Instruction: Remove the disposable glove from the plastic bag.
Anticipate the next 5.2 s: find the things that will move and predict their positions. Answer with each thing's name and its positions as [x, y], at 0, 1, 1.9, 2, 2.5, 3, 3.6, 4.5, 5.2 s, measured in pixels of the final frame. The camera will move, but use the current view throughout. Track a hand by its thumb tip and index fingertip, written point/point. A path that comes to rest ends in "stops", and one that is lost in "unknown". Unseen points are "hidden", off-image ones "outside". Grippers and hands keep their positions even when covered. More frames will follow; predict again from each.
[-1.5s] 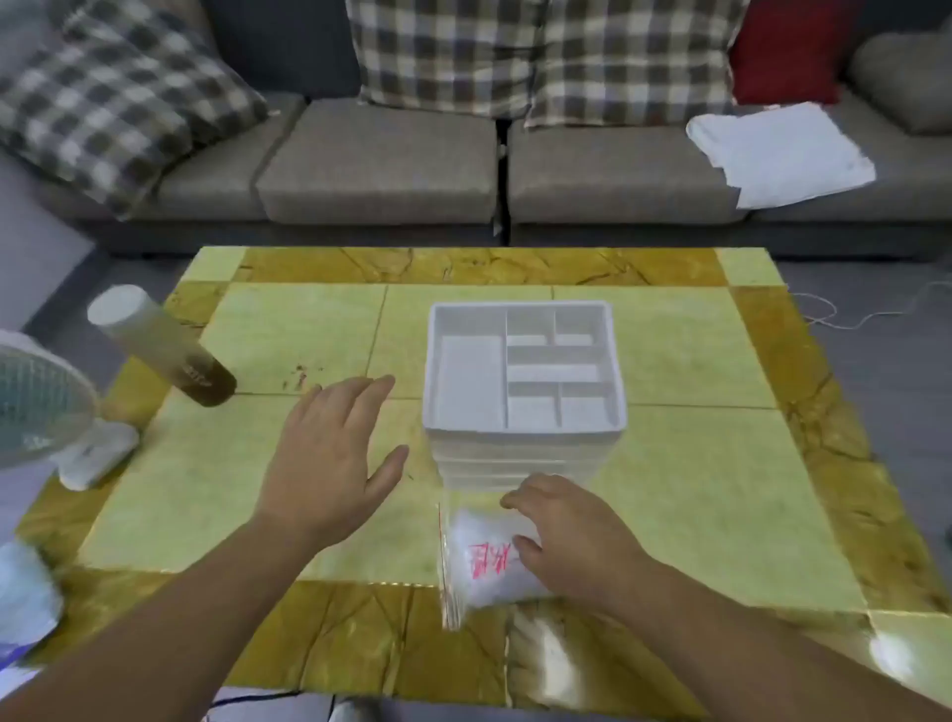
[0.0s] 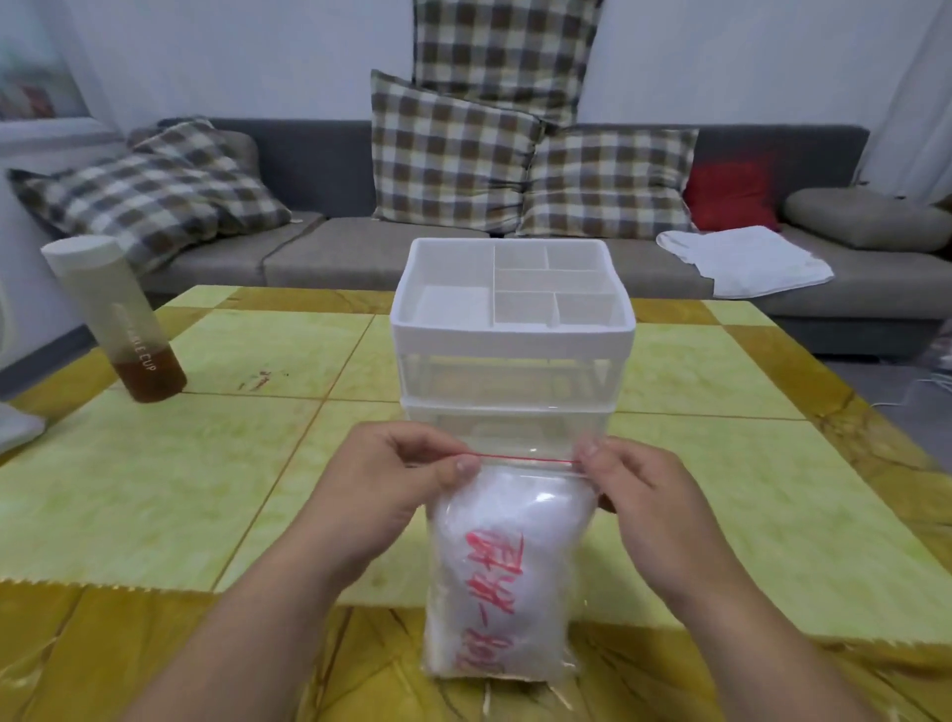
clear zip bag with red writing: [503, 573] [518, 560] [535, 492] [529, 505] [519, 512] [498, 499] [513, 530] [482, 551] [458, 514]
left hand: [478, 470]/[475, 464] [444, 433]/[413, 413] [570, 575]/[528, 423] [550, 488]/[530, 433] [556, 490]/[532, 514] [459, 427]/[470, 455] [436, 402]/[476, 434] [507, 576]/[506, 487] [488, 568]/[474, 436]
right hand: [574, 424]/[562, 477] [573, 457]/[574, 479] [563, 483]/[585, 509] [563, 476]/[594, 508] [535, 474]/[534, 514] [564, 483]/[601, 518] [523, 576]/[509, 463] [524, 538]/[525, 532] [575, 486]/[567, 490]

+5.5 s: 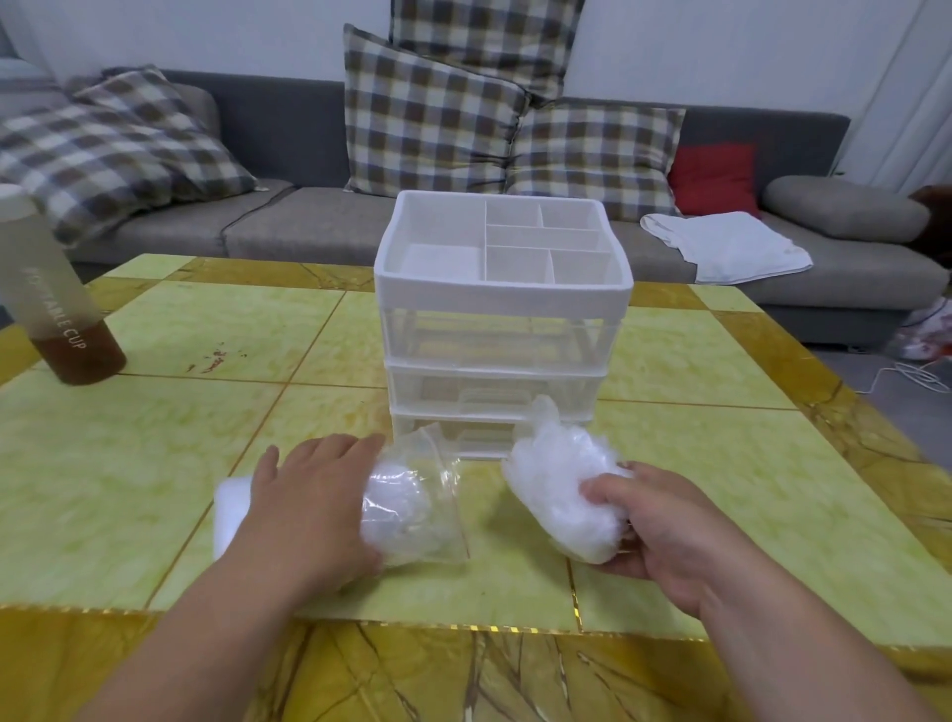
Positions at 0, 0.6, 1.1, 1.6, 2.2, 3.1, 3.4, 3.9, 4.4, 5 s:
clear zip bag with red writing: [364, 509] [315, 514] stops
bundle of clear disposable gloves: [565, 484] [577, 496] [566, 509] [582, 517] [582, 540] [586, 537] [579, 541] [591, 548] [614, 545] [618, 559]
left hand: [390, 544]/[387, 419] [497, 486]/[451, 477] [578, 477]/[567, 482] [580, 557]/[570, 480] [553, 478]/[557, 512] [584, 508]/[559, 481] [547, 516]/[536, 493] [517, 539]/[522, 509] [516, 530]/[546, 428] [588, 554]/[595, 560]
right hand: [578, 490]/[576, 476] [593, 507]/[594, 458] [556, 589]/[575, 447] [618, 495]/[602, 494] [608, 583]/[588, 484] [617, 494]/[589, 500] [591, 494]/[589, 445] [647, 518]/[643, 515] [659, 534]/[653, 536] [657, 509]/[640, 495]

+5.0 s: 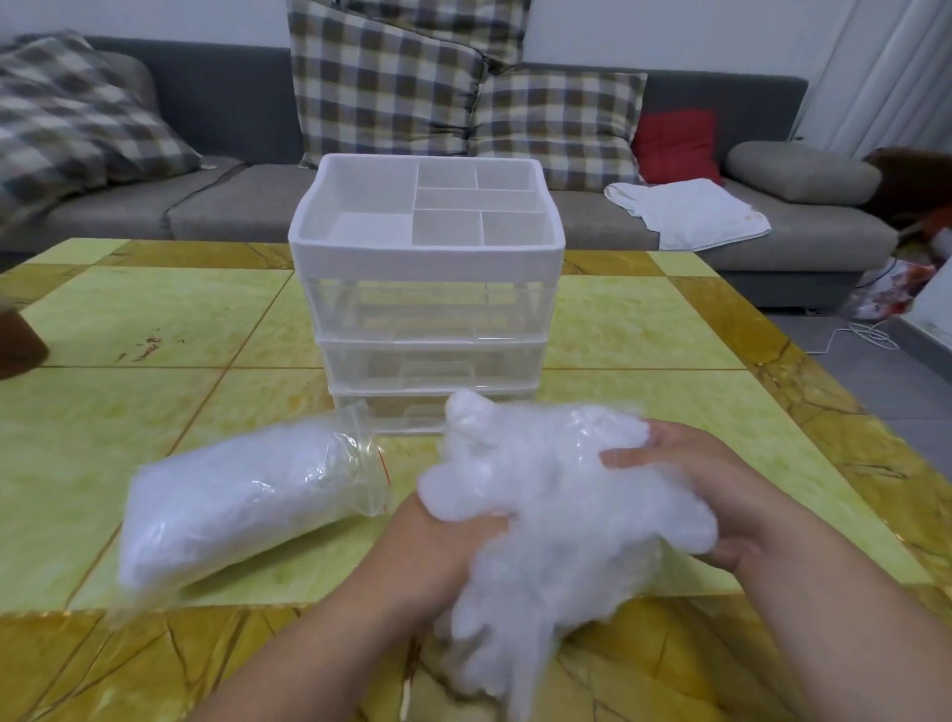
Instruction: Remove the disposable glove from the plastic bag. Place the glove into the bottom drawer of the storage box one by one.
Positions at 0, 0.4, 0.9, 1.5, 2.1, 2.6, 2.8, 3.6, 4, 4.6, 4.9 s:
bundle of clear disposable gloves: [553, 524] [549, 554] [561, 539] [608, 565] [587, 577] [576, 571] [572, 567] [571, 562] [590, 560] [595, 553] [606, 562]
left hand: [520, 521]/[529, 526] [474, 521]/[475, 523] [517, 530]/[520, 510] [554, 557]/[570, 534] [565, 558]/[543, 445] [513, 524]/[530, 525] [511, 498]/[522, 504] [440, 559]/[481, 545] [536, 505]/[556, 488] [562, 560]/[533, 474] [544, 503]/[514, 445]
right hand: [595, 472]/[577, 459] [617, 480]/[616, 445] [618, 423]/[631, 408] [590, 456]/[599, 403] [575, 467]/[564, 429] [604, 444]/[602, 455] [568, 452]/[584, 449] [653, 496]/[627, 491] [655, 488]/[635, 486] [654, 439]/[653, 394] [578, 524]/[584, 463]

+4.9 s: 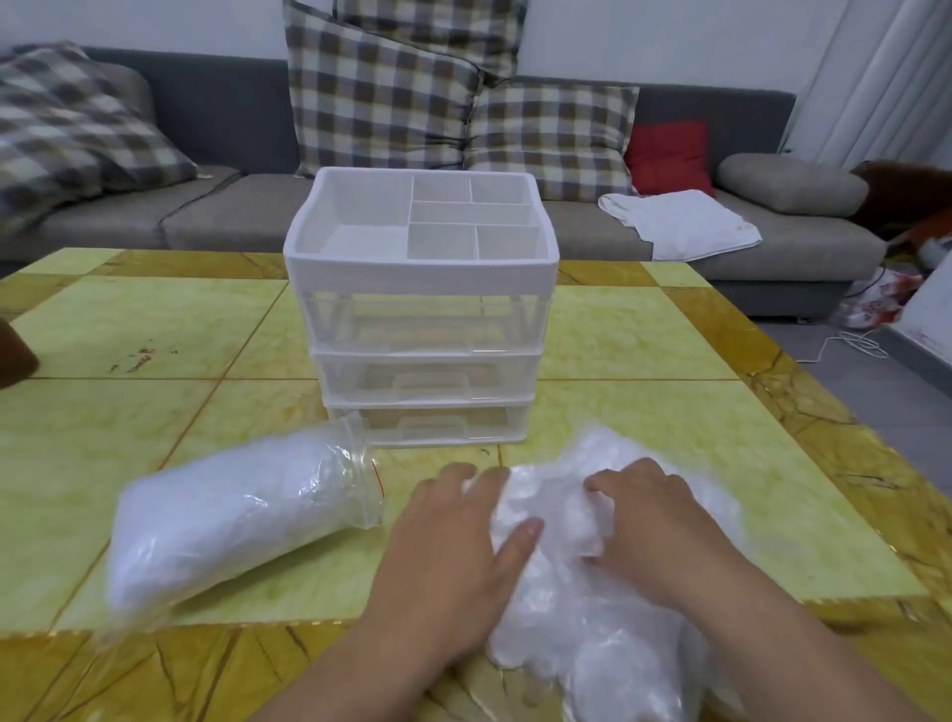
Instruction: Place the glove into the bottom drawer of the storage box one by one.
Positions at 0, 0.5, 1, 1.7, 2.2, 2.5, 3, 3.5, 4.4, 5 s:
clear zip bag with red writing: [241, 514] [145, 522] [180, 510] stops
bundle of clear disposable gloves: [602, 578] [595, 572] [619, 600] [637, 603] [630, 602] [631, 619] [633, 591] [627, 590] [622, 579] [609, 568]
left hand: [540, 518]/[509, 458] [360, 497]/[346, 492] [570, 479]/[562, 454] [589, 478]/[583, 482] [546, 491]/[541, 472] [596, 530]/[586, 514] [571, 496]/[570, 481] [534, 450]/[549, 481] [560, 489]/[561, 478] [558, 482]/[554, 461]
right hand: [574, 538]/[580, 476] [577, 534]/[580, 469] [619, 488]/[616, 454] [649, 523]/[642, 494] [643, 478]/[658, 473] [656, 523]/[646, 469] [644, 493]/[647, 490] [647, 471]/[641, 489] [654, 443]/[652, 448] [636, 484]/[621, 477]

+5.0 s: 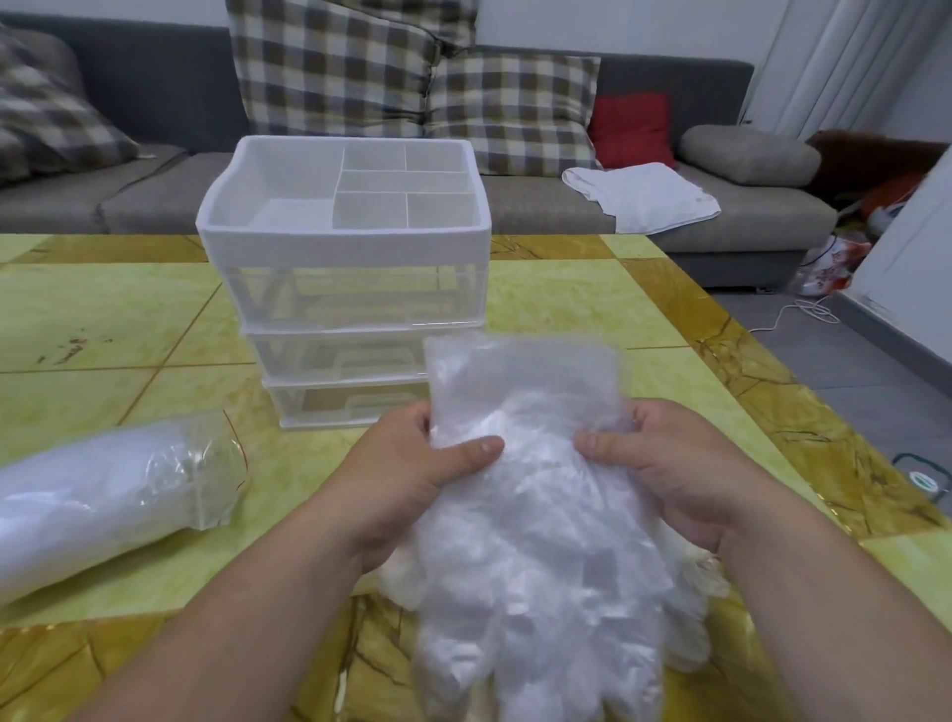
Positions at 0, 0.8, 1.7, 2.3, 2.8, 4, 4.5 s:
bundle of clear disposable gloves: [535, 529] [550, 523] [596, 426] [591, 427] [599, 434] [533, 538] [562, 554]
left hand: [494, 450]/[493, 430] [429, 443]/[430, 467] [637, 479]/[600, 468] [562, 448]/[535, 432] [505, 511]/[495, 485] [484, 506]/[491, 495] [411, 431]/[398, 414]
right hand: [574, 448]/[559, 442] [610, 469]/[610, 453] [654, 339]/[621, 337] [643, 342]/[615, 338] [660, 342]/[626, 338] [571, 458]/[564, 463] [619, 469]/[620, 488]

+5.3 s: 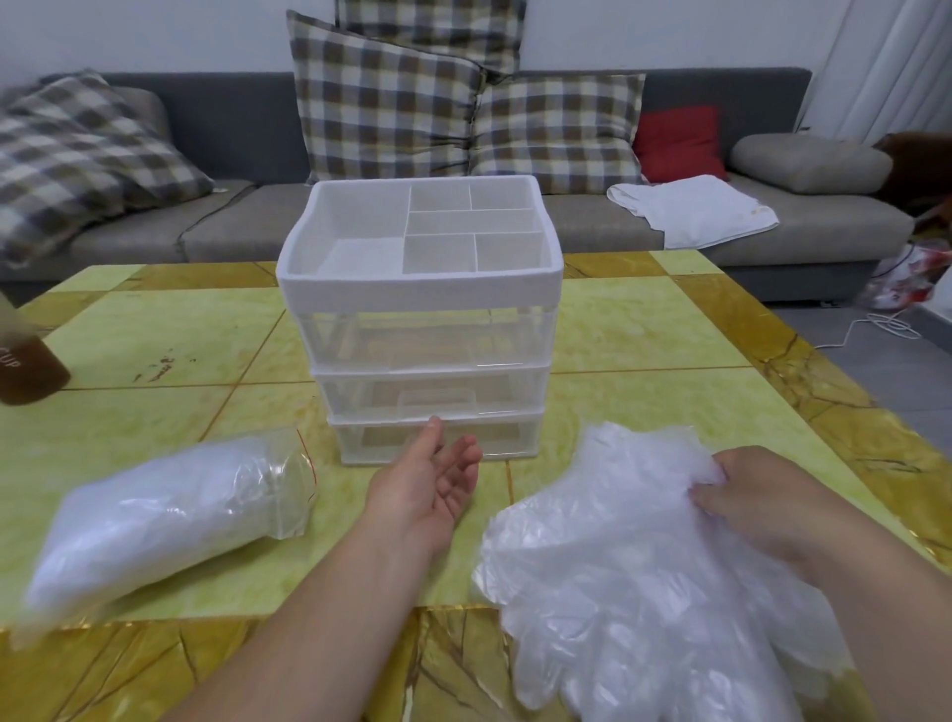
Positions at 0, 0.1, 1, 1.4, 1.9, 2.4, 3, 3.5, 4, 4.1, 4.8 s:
bundle of clear disposable gloves: [640, 581] [641, 581] [652, 586] [659, 592] [681, 594] [679, 584] [630, 589] [694, 631] [693, 607] stops
clear plastic drawer: [437, 439] [438, 439] [433, 480] [434, 484] [436, 511] [423, 526] stops
single clear disposable glove: hidden hidden hidden hidden hidden hidden hidden [552, 538] [551, 383] [546, 396] [502, 477]
left hand: [446, 417]/[457, 435] [446, 419]/[454, 432] [430, 482]/[438, 509] [457, 491]/[457, 461] [436, 521]/[457, 528] [606, 478]/[518, 350] [559, 476]/[536, 484] [533, 479]/[527, 482] [467, 365]/[477, 363] [446, 381]/[456, 387] [445, 444]/[459, 434]
right hand: [701, 496]/[714, 518] [701, 496]/[713, 518] [694, 493]/[701, 517] [707, 492]/[711, 516] [716, 486]/[718, 509] [672, 448]/[659, 469] [595, 444]/[581, 477] [563, 442]/[560, 458] [654, 325]/[667, 270] [674, 315]/[686, 249] [570, 409]/[624, 328]

